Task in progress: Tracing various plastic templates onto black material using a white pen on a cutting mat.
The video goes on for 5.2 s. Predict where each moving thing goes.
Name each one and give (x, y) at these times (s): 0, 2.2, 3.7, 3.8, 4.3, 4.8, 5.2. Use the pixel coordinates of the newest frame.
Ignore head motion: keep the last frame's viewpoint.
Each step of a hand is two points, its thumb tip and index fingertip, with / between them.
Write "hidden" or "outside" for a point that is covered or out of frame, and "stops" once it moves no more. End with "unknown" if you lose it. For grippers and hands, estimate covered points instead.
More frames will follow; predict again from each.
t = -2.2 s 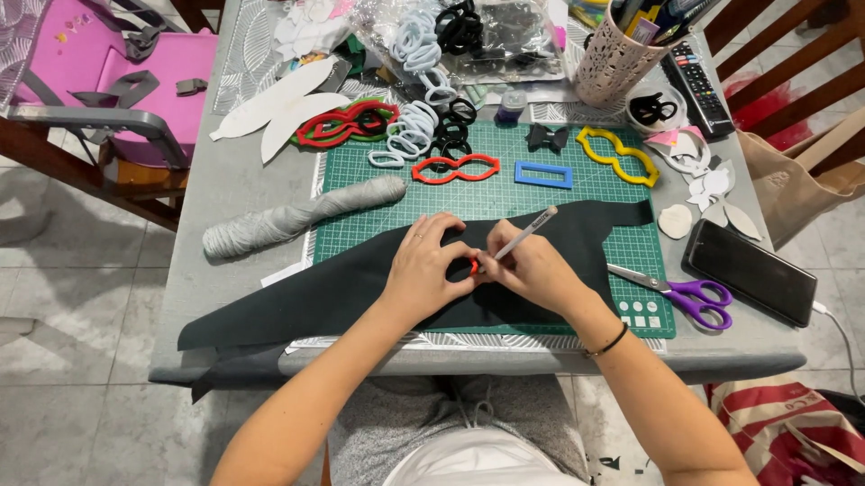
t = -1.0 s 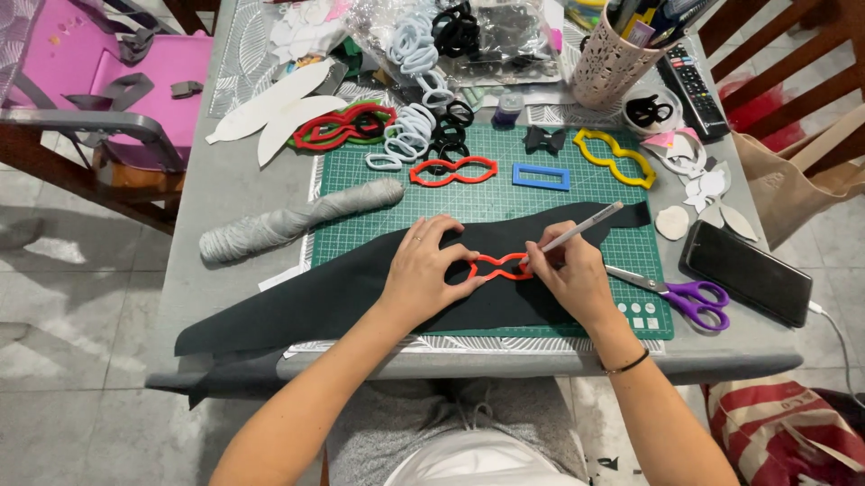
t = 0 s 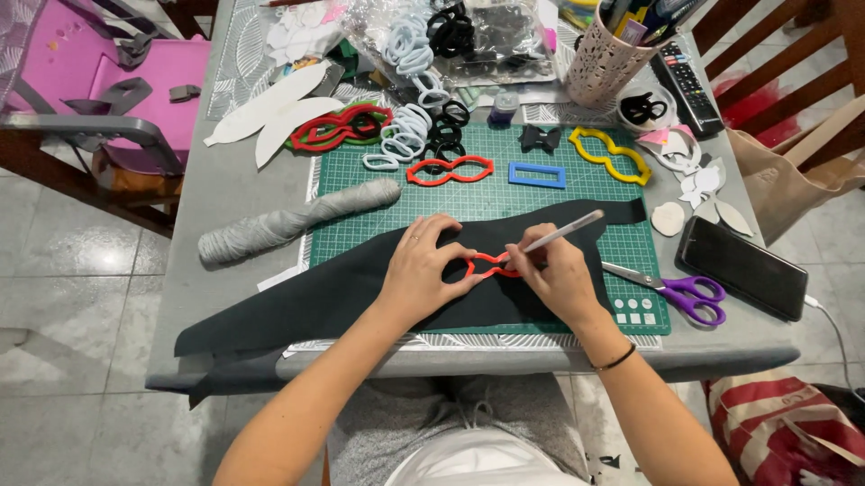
white pen: (551, 236) hidden (576, 326) (587, 323) (575, 263) (532, 273) (533, 279)
red bow template with notched ends: (493, 266) (483, 296) (492, 286) (492, 286) (492, 286) stops
left hand: (481, 278)/(471, 253) (465, 313)/(458, 288) (473, 299)/(467, 274) stops

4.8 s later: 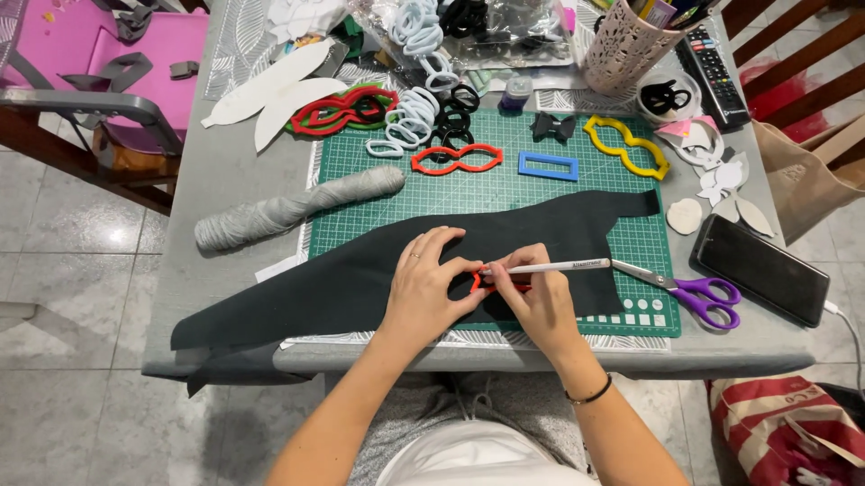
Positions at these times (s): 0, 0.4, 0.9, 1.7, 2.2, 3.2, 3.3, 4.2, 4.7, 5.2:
white pen: (547, 267) (548, 274) (553, 273) (551, 268) (544, 252) (565, 237) (563, 238) (567, 238) (559, 253) (563, 253)
right hand: (487, 266)/(508, 269) (487, 270)/(506, 274) (491, 272)/(508, 276) (490, 274)/(508, 278) (493, 273)/(511, 273) (507, 262)/(524, 263) (506, 262)/(522, 263) (515, 266)/(530, 265) (512, 275)/(527, 272) (532, 281)/(543, 274)

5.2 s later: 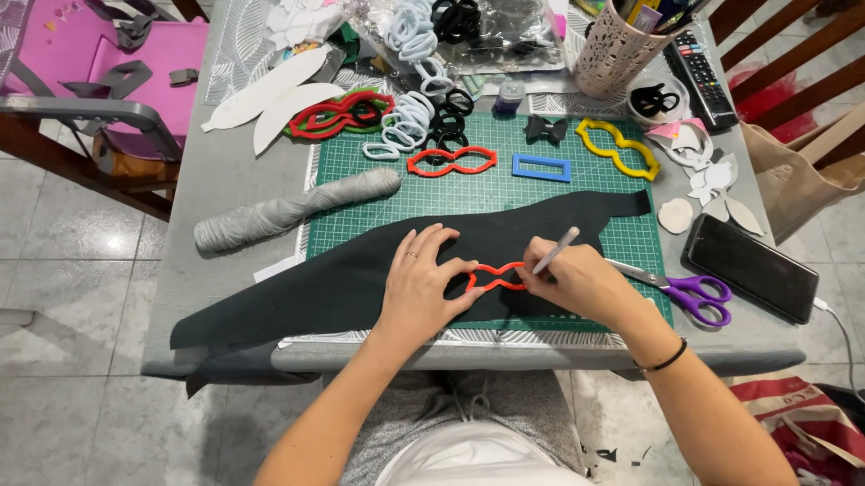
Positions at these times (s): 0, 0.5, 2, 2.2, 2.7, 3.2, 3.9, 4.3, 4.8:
white pen: (554, 251) (556, 260) (557, 245) (551, 255) (531, 256) (533, 265) (556, 243) (555, 247) (717, 303)
red bow template with notched ends: (497, 277) (497, 277) (499, 278) (499, 277) (489, 277) (491, 277) (499, 276) (496, 275) (406, 199)
left hand: (478, 290)/(472, 266) (478, 291)/(472, 266) (480, 291)/(472, 267) (480, 292)/(472, 267) (476, 292)/(471, 267) (474, 292)/(470, 267) (480, 291)/(471, 266) (480, 290)/(471, 266) (395, 231)/(391, 212)
right hand: (525, 279)/(535, 272) (524, 276)/(536, 274) (524, 262)/(536, 260) (517, 262)/(529, 265) (489, 270)/(502, 268) (486, 272)/(498, 271) (523, 263)/(532, 260) (511, 264)/(522, 260) (666, 272)/(680, 280)

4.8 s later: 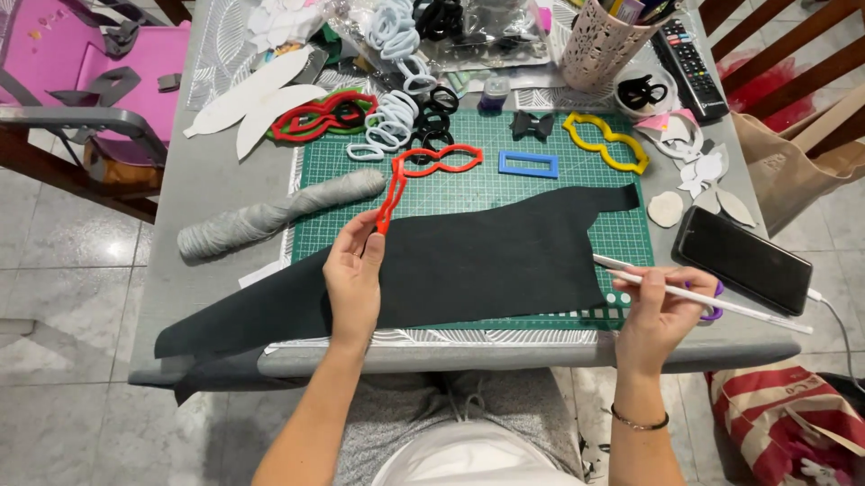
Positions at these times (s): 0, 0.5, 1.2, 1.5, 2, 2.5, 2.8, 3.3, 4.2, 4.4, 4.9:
white pen: (708, 300) (704, 301) (708, 304) (707, 299) (708, 309) (704, 309) (700, 307) (733, 314) (645, 313) (645, 312) (652, 311)
red bow template with notched ends: (391, 201) (379, 199) (495, 143) stops
blue rectangular template: (528, 163) (528, 163) (528, 163) (528, 163) (528, 163) (528, 163) (531, 162) (586, 202) (583, 297) stops
left hand: (379, 234)/(376, 215) (367, 237)/(372, 216) (485, 152)/(475, 130) (479, 147)/(476, 128) (527, 203)/(529, 198) (518, 178)/(523, 148) (524, 174)/(522, 149) (576, 216)/(575, 181) (555, 318)/(547, 287) (558, 315)/(550, 282) (559, 315)/(554, 288)
right hand: (656, 268)/(671, 276) (660, 276)/(672, 281) (661, 281)/(671, 287) (663, 279)/(672, 284) (668, 281)/(680, 287) (665, 279)/(674, 286) (663, 279)/(672, 286) (705, 284)/(701, 278) (604, 305)/(603, 281) stops

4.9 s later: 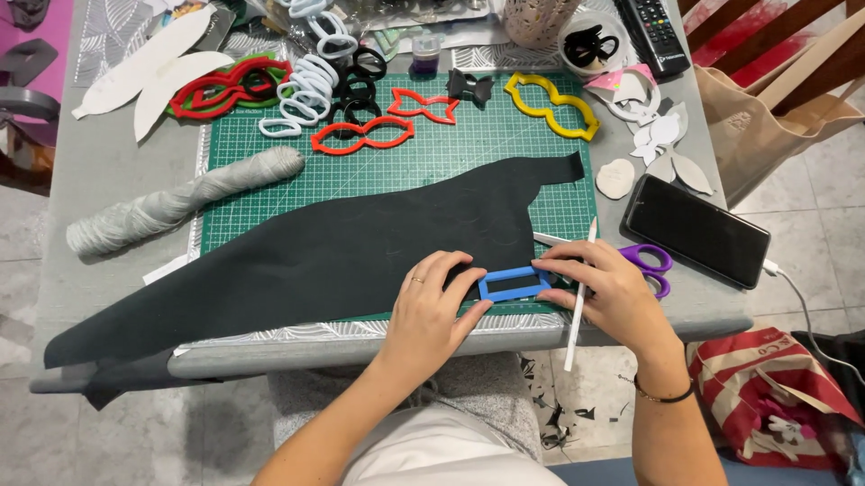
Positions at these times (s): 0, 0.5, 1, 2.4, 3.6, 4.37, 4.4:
white pen: (581, 294) (585, 297) (581, 294) (660, 279) (601, 287) (562, 299) (567, 298)
left hand: (486, 301)/(481, 271) (490, 297)/(482, 271) (487, 300)/(480, 274) (507, 296)/(502, 272) stops
right hand: (537, 290)/(535, 265) (542, 288)/(540, 262) (538, 289)/(537, 265) (603, 258)/(592, 253) (557, 279)/(567, 284) (510, 284)/(525, 290) (517, 282)/(532, 289)

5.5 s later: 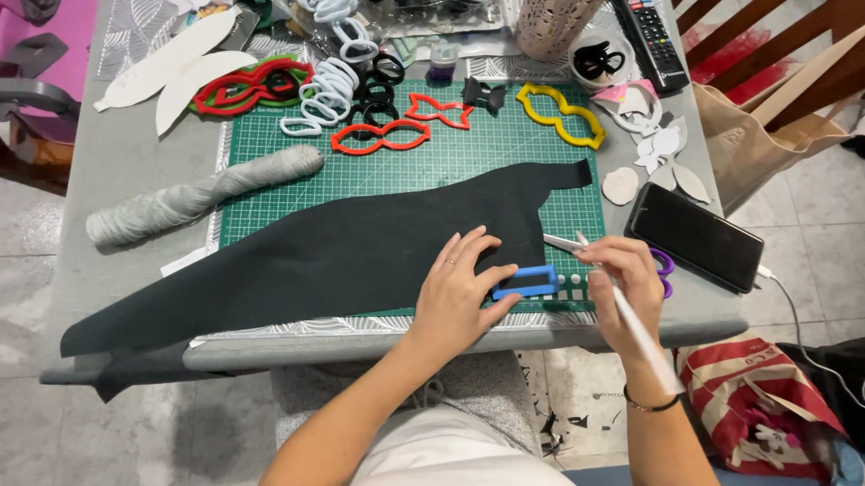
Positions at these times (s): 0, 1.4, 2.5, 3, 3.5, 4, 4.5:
white pen: (629, 316) (553, 303) (590, 281) (534, 298) (553, 280) (532, 287) (562, 293)
blue rectangular template: (524, 282) (483, 287) (483, 288) (469, 291) (481, 289) (471, 290) (481, 290)
left hand: (517, 294)/(513, 270) (474, 300)/(471, 274) stops
right hand: (595, 268)/(588, 257) (510, 293)/(510, 271) (522, 274)/(550, 277) (469, 291)/(494, 290) (499, 289)/(513, 290) (471, 296)/(489, 299) (512, 286)/(523, 293)

